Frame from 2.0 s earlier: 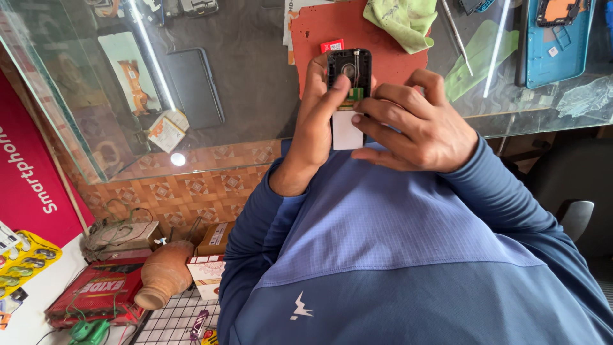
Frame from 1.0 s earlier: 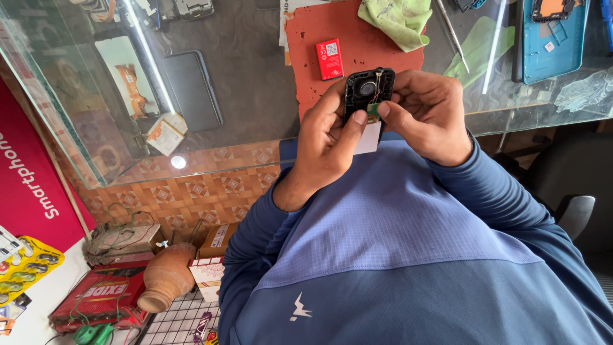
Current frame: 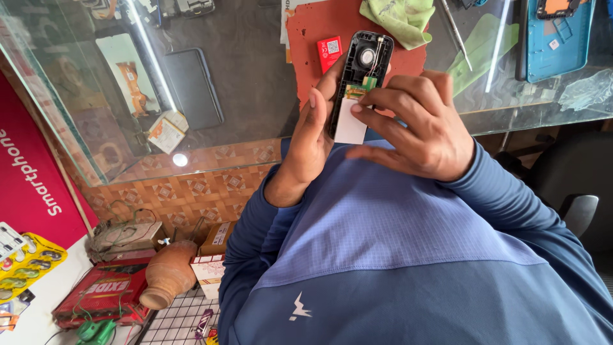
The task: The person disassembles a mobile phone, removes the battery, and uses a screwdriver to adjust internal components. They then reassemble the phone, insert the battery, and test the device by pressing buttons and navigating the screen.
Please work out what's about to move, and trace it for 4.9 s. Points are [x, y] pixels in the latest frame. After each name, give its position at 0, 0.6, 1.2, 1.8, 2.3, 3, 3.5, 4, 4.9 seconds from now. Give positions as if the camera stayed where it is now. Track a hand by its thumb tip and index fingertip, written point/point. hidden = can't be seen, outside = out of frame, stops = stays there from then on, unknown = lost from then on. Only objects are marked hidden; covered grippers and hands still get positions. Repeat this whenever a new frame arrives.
black keypad phone: [359, 88] [366, 116] [359, 147] [366, 149] [366, 147] [368, 131] [369, 111] [359, 91] [340, 83]
left hand: [308, 93]/[354, 55] [308, 93]/[364, 78] [353, 130]/[357, 110] [367, 135]/[367, 114] [366, 134]/[366, 118] [362, 121]/[363, 106] [327, 117]/[352, 90] [368, 125]/[343, 86] [338, 99]/[335, 69]
right hand: [353, 155]/[361, 104] [378, 109]/[377, 74] [376, 126]/[383, 114] [384, 134]/[382, 122] [378, 136]/[380, 122] [384, 122]/[382, 103] [393, 101]/[398, 80] [391, 107]/[405, 80] [381, 99]/[379, 99]

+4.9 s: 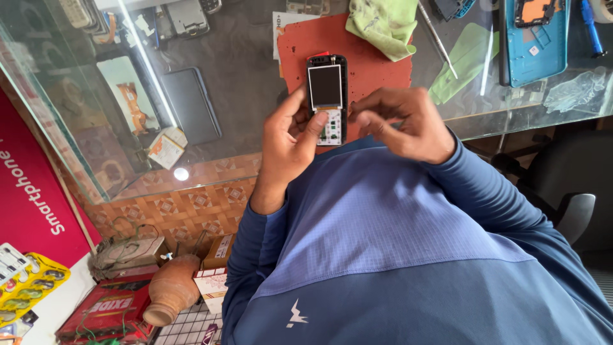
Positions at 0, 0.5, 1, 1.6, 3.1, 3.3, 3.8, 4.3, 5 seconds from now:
black keypad phone: [328, 100] [335, 96] [338, 99] [338, 95] [347, 116] [347, 116] [348, 115] [351, 127] [356, 125]
small black plastic speaker cover: [448, 8] [452, 5] [428, 48] [363, 113] [352, 100] [349, 100] [348, 97] [356, 111] [359, 114]
left hand: [326, 115]/[322, 87] [333, 106]/[324, 65] [335, 108]/[328, 75] [337, 106]/[330, 70] [351, 118]/[341, 81] [345, 117]/[342, 74] [343, 108]/[348, 72] [350, 116]/[360, 89] [353, 118]/[356, 95]
right hand: [366, 113]/[365, 113] [454, 24]/outside [444, 47]/[436, 41] [376, 108]/[371, 100] [363, 112]/[363, 101] [362, 116]/[360, 104] [362, 116]/[361, 106] [373, 117]/[371, 79] [365, 119]/[364, 106]

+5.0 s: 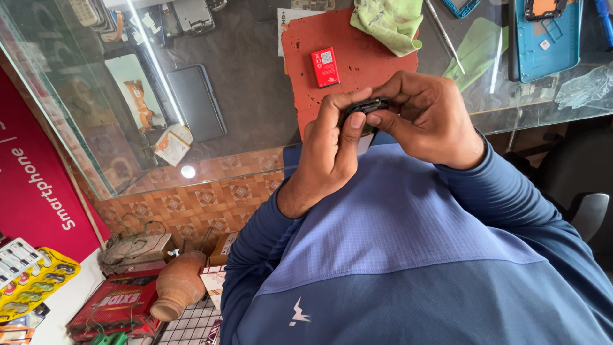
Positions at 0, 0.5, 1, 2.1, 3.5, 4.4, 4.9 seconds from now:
black keypad phone: [363, 123] [363, 119] [360, 123] [356, 127] [350, 121] [358, 124] [363, 83]
small black plastic speaker cover: [367, 111] [365, 110] [362, 114] [354, 99] [345, 96] hidden hidden
left hand: [360, 115]/[364, 91] [357, 111]/[361, 96] [365, 112]/[364, 100] [329, 107]/[354, 71] [333, 110]/[345, 72] [348, 128]/[340, 59] [371, 117]/[360, 84]
right hand: [373, 116]/[372, 103] [376, 114]/[374, 105] [375, 114]/[377, 108] [388, 95]/[365, 88] [363, 174]/[367, 132] [367, 103]/[362, 82] [374, 64]/[382, 62]

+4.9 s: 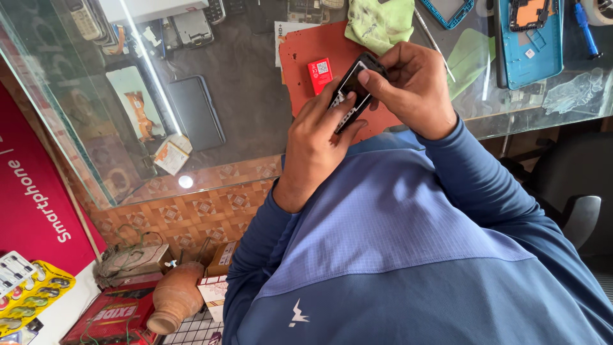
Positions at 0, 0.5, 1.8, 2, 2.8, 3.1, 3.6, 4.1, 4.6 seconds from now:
black keypad phone: [354, 93] [282, 101] [328, 98] [332, 98] [335, 102] [331, 96] [350, 88] [347, 98] [348, 103]
red phone battery: [320, 75] [332, 83] [337, 117] [340, 117] [336, 125] [333, 118] hidden hidden hidden
left hand: [363, 124]/[352, 94] [265, 128]/[283, 105] [304, 121]/[331, 100] [306, 119]/[335, 101] [316, 125]/[329, 104] [325, 119]/[331, 94] [337, 119]/[314, 80] [345, 119]/[330, 80] [348, 123]/[332, 83]
right hand: [364, 75]/[372, 72] [330, 89]/[326, 61] [354, 112]/[347, 92] [361, 108]/[353, 92] [345, 124]/[339, 102] [342, 124]/[334, 103] [363, 112]/[346, 89] [366, 121]/[346, 99] [365, 118]/[347, 106]

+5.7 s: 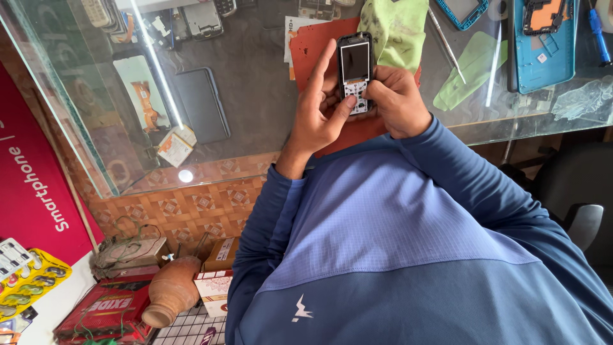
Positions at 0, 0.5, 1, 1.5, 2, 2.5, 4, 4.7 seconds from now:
left hand: [353, 97]/[327, 42] [348, 91]/[330, 42] [349, 91]/[330, 42] [348, 89]/[329, 44] [344, 79]/[339, 50] [343, 86]/[338, 56] stops
right hand: [365, 82]/[349, 80] [365, 86]/[350, 81] [364, 85]/[351, 83] [366, 85]/[352, 79] [363, 73]/[347, 80] [382, 68]/[351, 79] [368, 79]/[350, 81] [369, 79]/[352, 83]

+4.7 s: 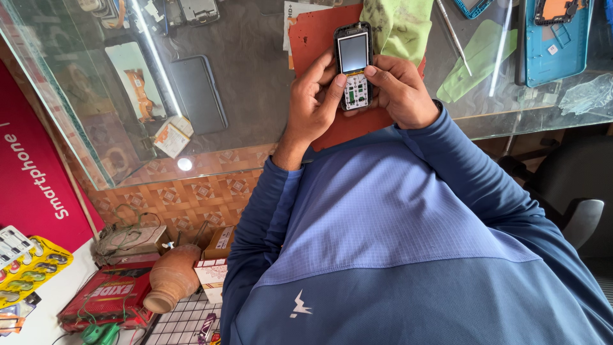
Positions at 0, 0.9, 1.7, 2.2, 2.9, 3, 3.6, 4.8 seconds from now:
black keypad phone: [354, 67] [355, 66] [356, 66] [355, 67] [354, 69] [354, 70] [347, 71] [335, 72]
green cleaning cloth: [398, 27] [398, 27] [398, 27] [398, 27] [398, 27] [398, 27] [397, 25] [372, 51]
left hand: [346, 73]/[339, 38] [346, 72]/[340, 37] [347, 71]/[342, 36] [346, 72]/[341, 38] [344, 75]/[339, 41] [344, 76]/[339, 42] [338, 74]/[336, 50] [350, 87]/[317, 62]
right hand: [370, 66]/[353, 71] [371, 66]/[353, 71] [372, 66]/[355, 71] [371, 66]/[353, 71] [370, 68]/[352, 70] [370, 68]/[352, 70] [393, 50]/[386, 59] [365, 80]/[350, 52]

